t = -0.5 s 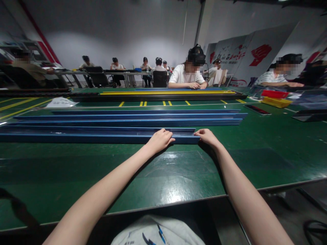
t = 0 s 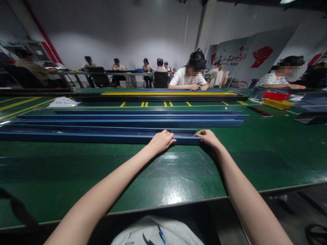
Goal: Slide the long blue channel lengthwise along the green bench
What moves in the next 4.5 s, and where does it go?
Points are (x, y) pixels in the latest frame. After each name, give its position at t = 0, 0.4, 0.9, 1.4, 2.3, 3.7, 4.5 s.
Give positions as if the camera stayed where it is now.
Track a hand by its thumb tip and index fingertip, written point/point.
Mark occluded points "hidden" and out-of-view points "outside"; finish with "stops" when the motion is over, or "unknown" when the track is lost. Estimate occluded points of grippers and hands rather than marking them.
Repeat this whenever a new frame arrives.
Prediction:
left hand: (175, 141)/(170, 140) (175, 141)/(170, 141) (175, 141)/(170, 140) (175, 141)/(170, 139) (175, 140)/(170, 138) (169, 141)/(166, 139) (158, 142)/(157, 139)
right hand: (196, 135)/(196, 138) (195, 135)/(196, 138) (195, 135)/(195, 138) (196, 136)/(195, 138) (195, 136)/(195, 139) (180, 134)/(182, 137) (171, 136)/(176, 138)

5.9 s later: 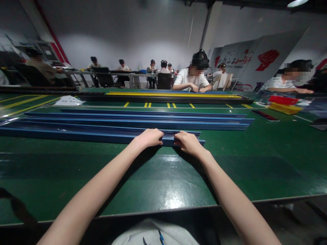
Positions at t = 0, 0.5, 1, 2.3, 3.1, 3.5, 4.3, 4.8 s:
long blue channel: (103, 135) (107, 136) (110, 135) stops
left hand: (161, 143)/(160, 141) (165, 144)/(165, 139) (163, 143)/(165, 141) (165, 143)/(170, 140) (166, 143)/(168, 140) (166, 143)/(168, 141) (166, 143)/(171, 138) (166, 143)/(168, 138)
right hand: (177, 142)/(176, 142) (185, 143)/(184, 143) (190, 143)/(189, 142) (186, 143)/(186, 142) (184, 144)/(181, 138) stops

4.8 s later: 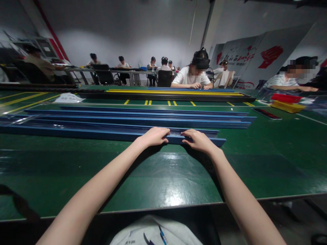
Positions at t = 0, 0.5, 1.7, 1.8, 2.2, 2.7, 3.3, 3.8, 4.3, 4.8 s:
left hand: (167, 141)/(169, 136) (168, 141)/(166, 138) (167, 141)/(170, 136) (167, 141)/(170, 136) (168, 141)/(166, 135) (168, 141)/(161, 137) (167, 141)/(162, 136) stops
right hand: (183, 141)/(180, 136) (183, 140)/(182, 138) (183, 141)/(182, 136) (183, 141)/(182, 136) (183, 141)/(183, 135) (184, 140)/(183, 136) (183, 140)/(184, 138) (184, 140)/(187, 140) (183, 140)/(187, 140) (181, 140)/(182, 138)

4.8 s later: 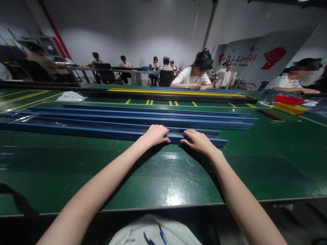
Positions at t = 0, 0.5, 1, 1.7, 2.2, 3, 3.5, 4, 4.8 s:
right hand: (182, 140)/(183, 138) (184, 139)/(184, 141) (192, 140)/(192, 142) (183, 141)/(186, 140) (182, 139)/(185, 141) (182, 139)/(186, 142) (184, 140)/(188, 142) (187, 140)/(191, 143) (187, 140)/(191, 143)

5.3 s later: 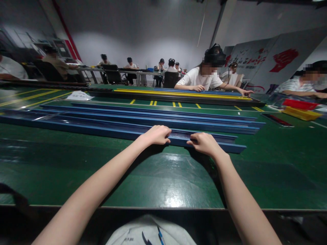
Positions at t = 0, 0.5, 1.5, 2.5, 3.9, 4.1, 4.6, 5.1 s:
right hand: (188, 142)/(193, 145) (184, 141)/(187, 140) (183, 142)/(187, 140) (183, 142)/(188, 141) (182, 143)/(187, 142) (182, 143)/(185, 142) (183, 142)/(186, 144) (189, 142)/(191, 145)

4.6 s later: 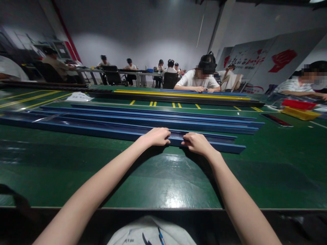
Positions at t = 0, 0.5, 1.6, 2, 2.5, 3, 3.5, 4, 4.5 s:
long blue channel: (123, 133) (126, 133) (127, 133) (126, 133) (127, 133) (127, 133) (129, 133) stops
right hand: (183, 142)/(186, 145) (188, 143)/(191, 145) (189, 143)/(192, 145) (188, 143)/(192, 145) (183, 143)/(187, 145) (185, 143)/(188, 145) (191, 144)/(194, 146) (189, 144)/(189, 142) (188, 144)/(186, 141)

